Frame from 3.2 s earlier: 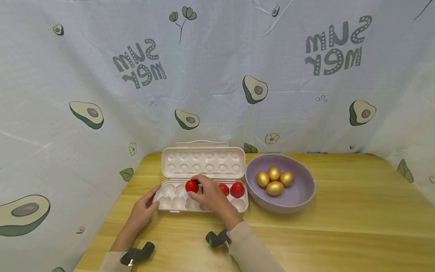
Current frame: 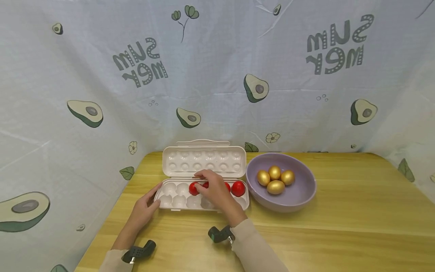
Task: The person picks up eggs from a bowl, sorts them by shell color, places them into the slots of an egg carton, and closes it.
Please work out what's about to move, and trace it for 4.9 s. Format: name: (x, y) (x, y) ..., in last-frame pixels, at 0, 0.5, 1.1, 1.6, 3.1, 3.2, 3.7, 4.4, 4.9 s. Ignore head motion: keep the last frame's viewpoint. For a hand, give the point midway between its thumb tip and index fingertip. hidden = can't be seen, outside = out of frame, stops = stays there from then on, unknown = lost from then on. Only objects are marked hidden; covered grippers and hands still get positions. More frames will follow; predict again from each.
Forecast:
right hand: (201, 182) (204, 175) (213, 172) (231, 167) (274, 167) (276, 167) (281, 173) (282, 177) (280, 184)

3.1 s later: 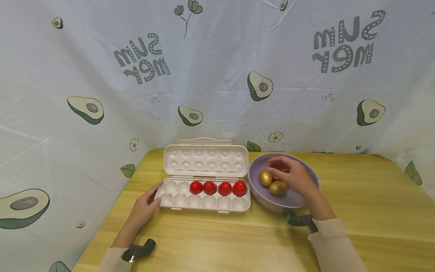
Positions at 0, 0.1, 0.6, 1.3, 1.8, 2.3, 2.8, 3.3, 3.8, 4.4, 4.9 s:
right hand: (277, 167) (279, 168) (284, 174) (285, 178) (283, 185) (281, 189) (281, 191) (281, 192) (282, 192) (281, 191) (282, 184)

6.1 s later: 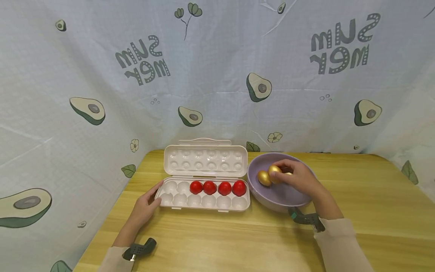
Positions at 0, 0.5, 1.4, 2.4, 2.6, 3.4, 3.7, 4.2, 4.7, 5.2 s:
gold egg: (275, 174) (269, 171) (256, 172) (242, 182) (240, 185) (238, 192) (237, 195) (237, 198) (237, 200) (238, 202)
right hand: (280, 172) (275, 171) (261, 171) (247, 181) (244, 186) (242, 195) (242, 197) (242, 200) (241, 203) (242, 204)

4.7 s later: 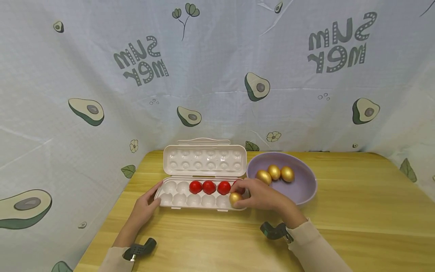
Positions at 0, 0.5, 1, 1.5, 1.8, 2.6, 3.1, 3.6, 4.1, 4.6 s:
right hand: (241, 202) (241, 203) (242, 203) (242, 202) (242, 201) (243, 194) (248, 179) (255, 172) (265, 166) (271, 169)

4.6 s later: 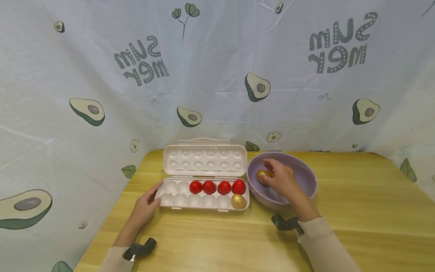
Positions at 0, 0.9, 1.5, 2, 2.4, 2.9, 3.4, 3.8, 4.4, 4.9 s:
gold egg: (264, 177) (261, 179) (260, 182) (259, 182) (259, 183) (258, 183) (258, 183) (258, 182) (257, 178) (255, 173)
right hand: (271, 169) (269, 174) (268, 177) (266, 183) (266, 185) (265, 185) (265, 186) (264, 184) (263, 179) (263, 175)

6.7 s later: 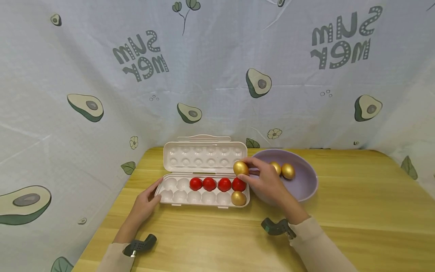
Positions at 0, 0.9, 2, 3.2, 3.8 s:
gold egg: (241, 169) (228, 179) (225, 185) (224, 194) (224, 194)
right hand: (247, 170) (234, 181) (231, 186) (228, 195) (228, 196)

